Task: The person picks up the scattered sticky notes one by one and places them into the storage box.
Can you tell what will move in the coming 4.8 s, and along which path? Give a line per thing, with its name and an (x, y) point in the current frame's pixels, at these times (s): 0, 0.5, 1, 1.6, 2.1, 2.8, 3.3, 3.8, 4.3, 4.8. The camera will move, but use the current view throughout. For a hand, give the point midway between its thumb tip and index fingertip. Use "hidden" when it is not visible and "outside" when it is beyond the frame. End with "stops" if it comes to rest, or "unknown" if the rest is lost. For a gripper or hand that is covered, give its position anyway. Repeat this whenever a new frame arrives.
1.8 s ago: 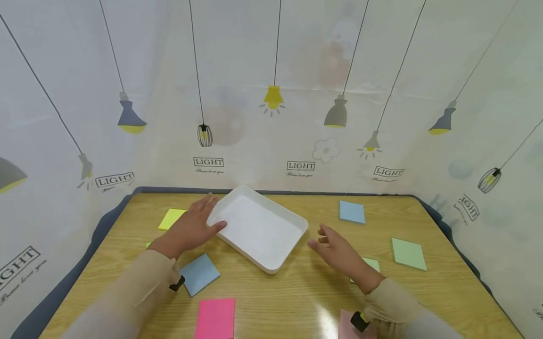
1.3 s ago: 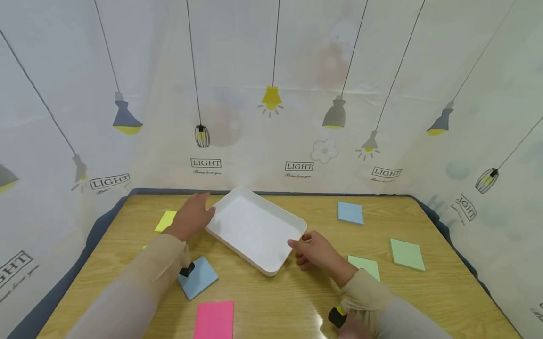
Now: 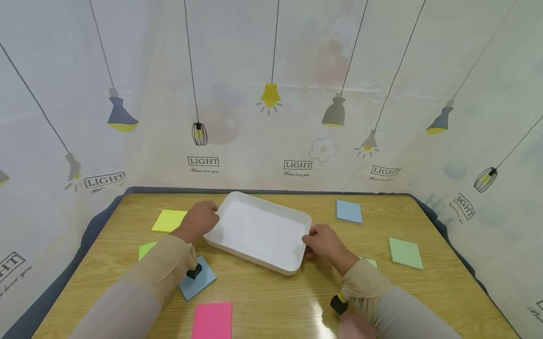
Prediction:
white plastic tray: (259, 233) (275, 232) (291, 235) (293, 235) stops
pale green sticky note pad: (364, 268) (364, 268) (364, 268) (364, 268) (364, 268) (365, 268) (365, 271) (368, 273) (325, 235) (280, 230)
left hand: (219, 211) (231, 226) (245, 231) (247, 234) stops
right hand: (303, 237) (318, 228) (330, 225) (333, 224) (343, 224) (353, 264) (354, 265) (361, 258) (326, 223) (288, 223)

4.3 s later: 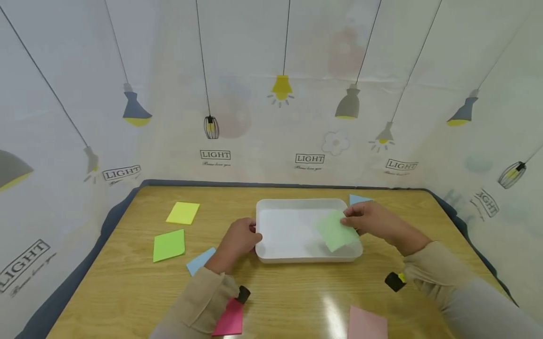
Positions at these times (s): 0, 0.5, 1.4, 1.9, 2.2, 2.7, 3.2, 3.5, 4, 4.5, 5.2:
pale green sticky note pad: (337, 231) (291, 225) (273, 231) stops
light blue sticky note pad: (361, 202) (361, 202) (361, 202) (361, 202) (361, 202) (361, 202) (361, 202) (361, 202) (362, 207) (362, 210) (368, 212)
right hand: (338, 219) (299, 218) (282, 225) (283, 227) (282, 226) (292, 203) (343, 189) (353, 197) (351, 202) (353, 206) (360, 206)

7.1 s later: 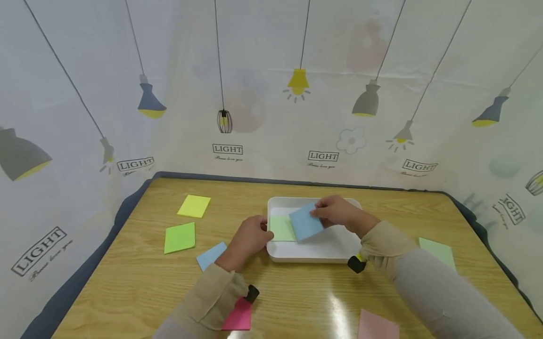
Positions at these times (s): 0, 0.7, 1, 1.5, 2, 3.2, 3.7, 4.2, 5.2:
light blue sticky note pad: (306, 222) (285, 223) stops
right hand: (311, 212) (294, 217) (294, 219) (294, 220) (295, 219) (374, 219) (418, 226) (425, 242) (426, 248)

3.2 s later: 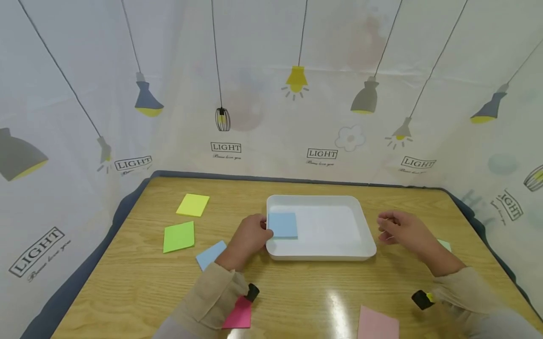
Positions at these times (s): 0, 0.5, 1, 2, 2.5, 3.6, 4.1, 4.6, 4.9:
pale green sticky note pad: (441, 250) (441, 250) (441, 250) (439, 254) (442, 254) (395, 220) (351, 218) (322, 221) (313, 223)
right hand: (373, 216) (417, 223) (424, 239) (424, 245) (427, 240) (398, 206) (355, 208) (329, 211) (323, 215)

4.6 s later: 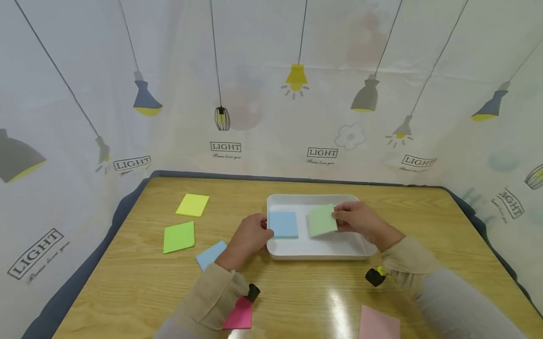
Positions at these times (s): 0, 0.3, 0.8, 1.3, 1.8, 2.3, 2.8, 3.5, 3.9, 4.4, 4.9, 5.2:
pale green sticky note pad: (322, 220) (314, 223) stops
pale pink sticky note pad: (379, 325) (379, 325) (379, 325) (379, 325) (379, 325) (379, 325) (379, 325) (378, 325) (378, 325) (377, 321) (374, 313) (360, 297)
right hand: (329, 211) (323, 214) (320, 218) (321, 219) (325, 220) (343, 232) (360, 288) (367, 317) (368, 320) (371, 313) (363, 292) (352, 277)

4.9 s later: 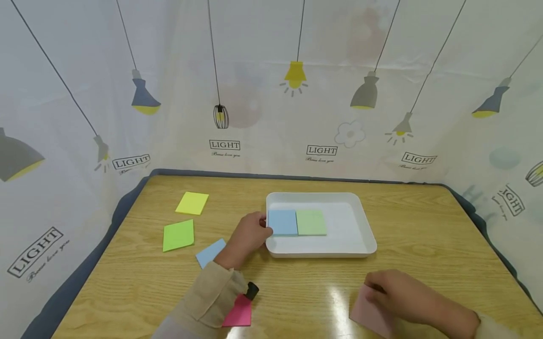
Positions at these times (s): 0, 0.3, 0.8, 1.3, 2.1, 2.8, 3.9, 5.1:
pale pink sticky note pad: (372, 311) (359, 295) (323, 252) (305, 222) (289, 220) (282, 222) stops
right hand: (362, 289) (351, 275) (328, 238) (314, 216) (298, 213) (293, 214) (342, 198) (358, 214)

